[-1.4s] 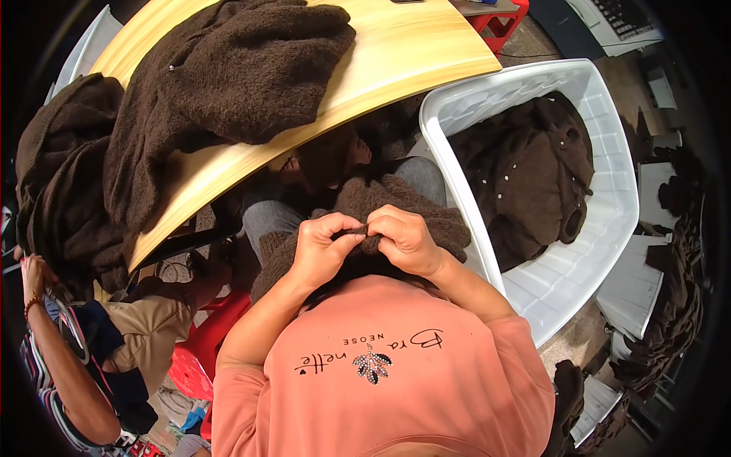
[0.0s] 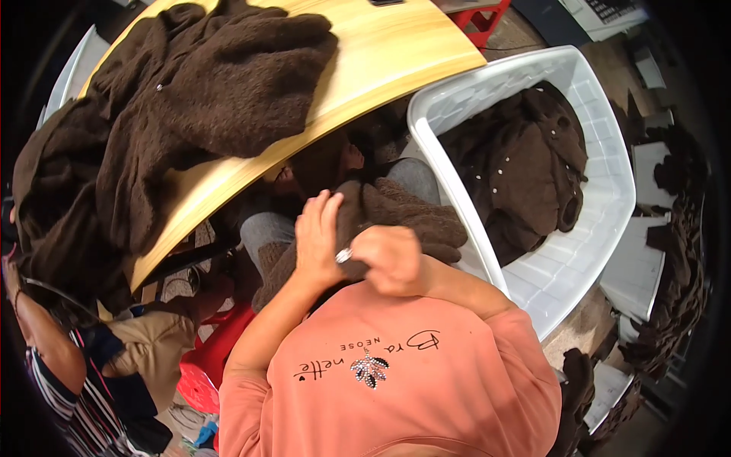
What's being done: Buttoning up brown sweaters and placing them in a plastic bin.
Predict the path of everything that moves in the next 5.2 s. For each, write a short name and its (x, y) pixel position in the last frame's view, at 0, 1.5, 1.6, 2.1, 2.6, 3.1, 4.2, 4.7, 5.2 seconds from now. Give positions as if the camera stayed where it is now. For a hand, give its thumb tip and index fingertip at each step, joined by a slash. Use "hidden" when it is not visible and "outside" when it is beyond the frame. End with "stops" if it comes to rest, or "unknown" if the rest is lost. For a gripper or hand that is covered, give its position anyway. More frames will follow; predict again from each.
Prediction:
brown knit sweater: (383, 223) (670, 183) (564, 143) stops
brown knit sweater: (217, 91) (217, 91) (217, 91) (229, 77) (259, 136) (295, 151) (369, 199) (371, 208) (355, 212)
left hand: (354, 245)/(334, 201) (606, 135)/(607, 101) (464, 87)/(466, 65) (237, 144)/(228, 126) (389, 252)/(385, 237) (213, 170)/(189, 147) (276, 175)/(266, 156) (346, 236)/(345, 232) (371, 254)/(366, 250)
right hand: (364, 257)/(358, 251) (403, 250)/(403, 247) (400, 248)/(399, 247) (387, 264)/(386, 258) (388, 194)/(366, 184) (505, 201)/(491, 182) (437, 224)/(437, 210) (417, 247)/(414, 234) (394, 257)/(387, 232)

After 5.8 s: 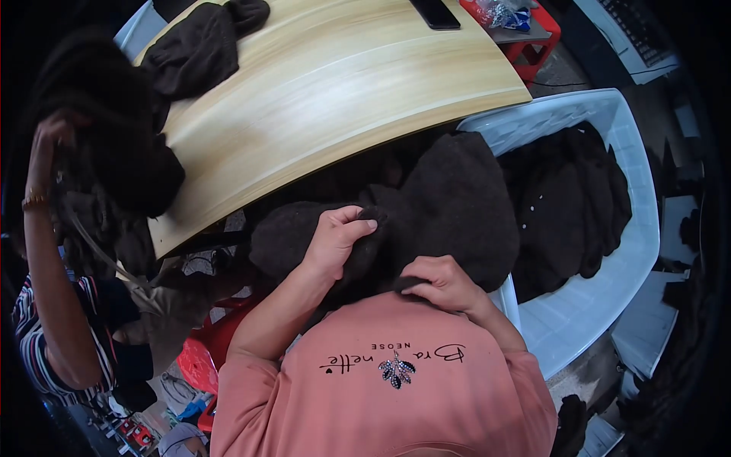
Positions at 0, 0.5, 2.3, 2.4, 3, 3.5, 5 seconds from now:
left hand: (374, 224)/(379, 220) (394, 253)/(394, 257) (386, 259)/(390, 250) (386, 259)/(389, 250) (383, 261)/(380, 263) (368, 242)/(372, 238) (358, 258)/(369, 247)
right hand: (409, 291)/(403, 279) (409, 273)/(403, 265) (399, 260)/(396, 255) (397, 263)/(395, 258) (387, 254)/(392, 256) (403, 278)/(396, 264) (389, 255)/(383, 248)

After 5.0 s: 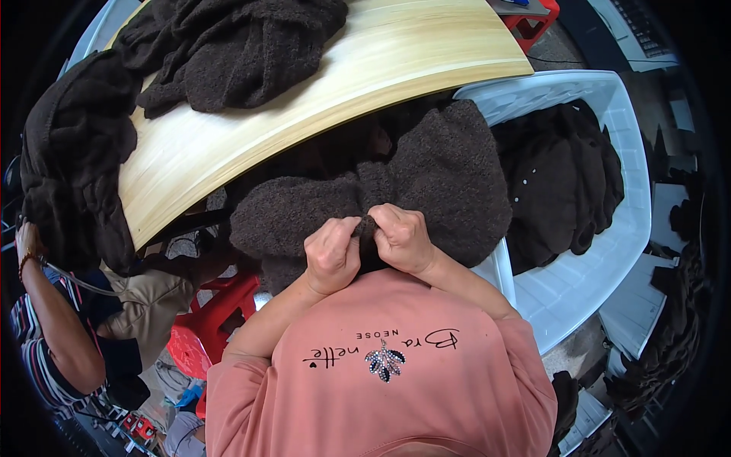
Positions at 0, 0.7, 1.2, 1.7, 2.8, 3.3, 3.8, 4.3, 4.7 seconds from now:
left hand: (346, 232)/(359, 220) (358, 236)/(363, 225) (350, 231)/(347, 225) (367, 247)/(363, 246) (385, 234)/(383, 241) (373, 237)/(372, 234) (367, 241)/(369, 232) (362, 235)/(369, 234) (340, 233)/(338, 230)
right hand: (380, 228)/(373, 220) (401, 214)/(398, 206) (405, 224)/(405, 196) (371, 232)/(378, 232) (393, 260)/(395, 259) (390, 248)/(391, 243) (387, 240)/(381, 230) (389, 242)/(385, 232) (416, 211)/(415, 196)

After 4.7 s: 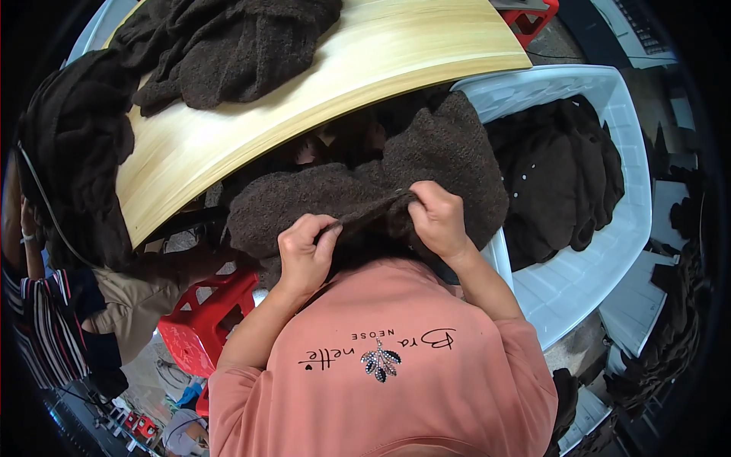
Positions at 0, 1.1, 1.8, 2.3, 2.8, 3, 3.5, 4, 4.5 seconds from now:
brown knit sweater: (377, 197) (379, 191) (379, 196) (379, 204) (373, 195) (373, 195) (362, 201) (365, 212) (398, 219)
left hand: (334, 228)/(333, 226) (356, 181)/(362, 181) (333, 198)/(338, 190) (373, 230)/(377, 227) (364, 230)/(369, 223) (361, 227)/(368, 221) (363, 232)/(363, 232) (366, 253)/(362, 253) (393, 222)/(390, 217)
right hand: (412, 206)/(411, 191) (382, 208)/(398, 181) (448, 224)/(447, 207) (389, 241)/(387, 235) (381, 236)/(378, 222) (379, 235)/(378, 223) (404, 201)/(403, 168) (481, 251)/(482, 245) (425, 238)/(428, 210)

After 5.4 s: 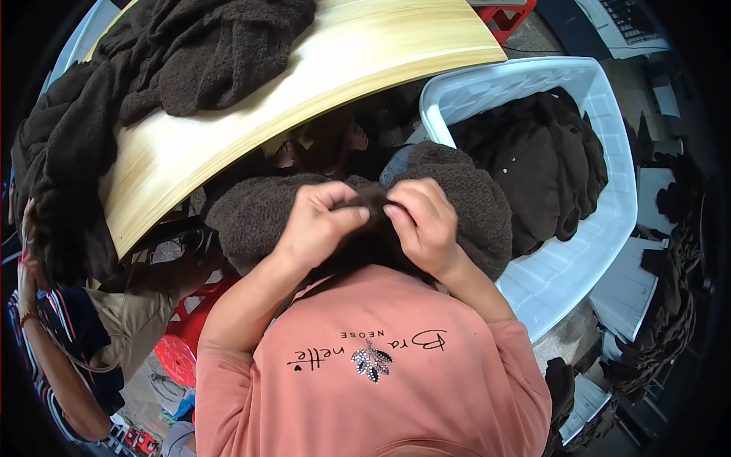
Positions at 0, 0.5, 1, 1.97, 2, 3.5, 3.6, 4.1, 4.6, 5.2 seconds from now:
left hand: (364, 213)/(363, 217) (347, 171)/(354, 169) (322, 159)/(322, 161) (367, 203)/(372, 197) (369, 204)/(373, 198) (379, 224)/(383, 219) (374, 221)/(378, 209) (365, 221)/(372, 213) (358, 218)/(365, 211) (353, 227)/(362, 221)
right hand: (392, 205)/(397, 197) (434, 219)/(428, 206) (412, 243)/(421, 188) (425, 260)/(415, 252) (419, 261)/(408, 253) (394, 232)/(392, 226) (393, 228)/(391, 222) (392, 221)/(383, 207) (384, 219)/(378, 212) (379, 232)/(380, 226)

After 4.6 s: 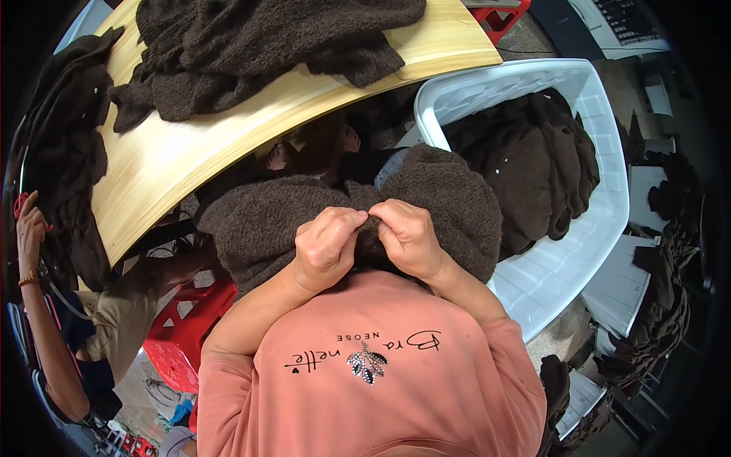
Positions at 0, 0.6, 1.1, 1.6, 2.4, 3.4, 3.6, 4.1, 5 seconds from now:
brown knit sweater: (360, 203) (356, 209) (357, 212) (352, 200) (332, 233) (274, 188) (277, 130) (675, 192) (599, 158)
left hand: (354, 223)/(361, 216) (350, 232)/(359, 227) (362, 244)/(366, 239) (259, 243)/(262, 220) (254, 196)/(270, 138) (172, 186)/(178, 166) (209, 65)/(236, 35) unknown
right hand: (379, 223)/(374, 216) (375, 236)/(376, 231) (387, 232)/(384, 223) (392, 223)/(394, 213) (399, 225)/(402, 215) (349, 259)/(355, 243) (342, 251)/(343, 245) (358, 253)/(366, 244) (365, 250)/(371, 243)

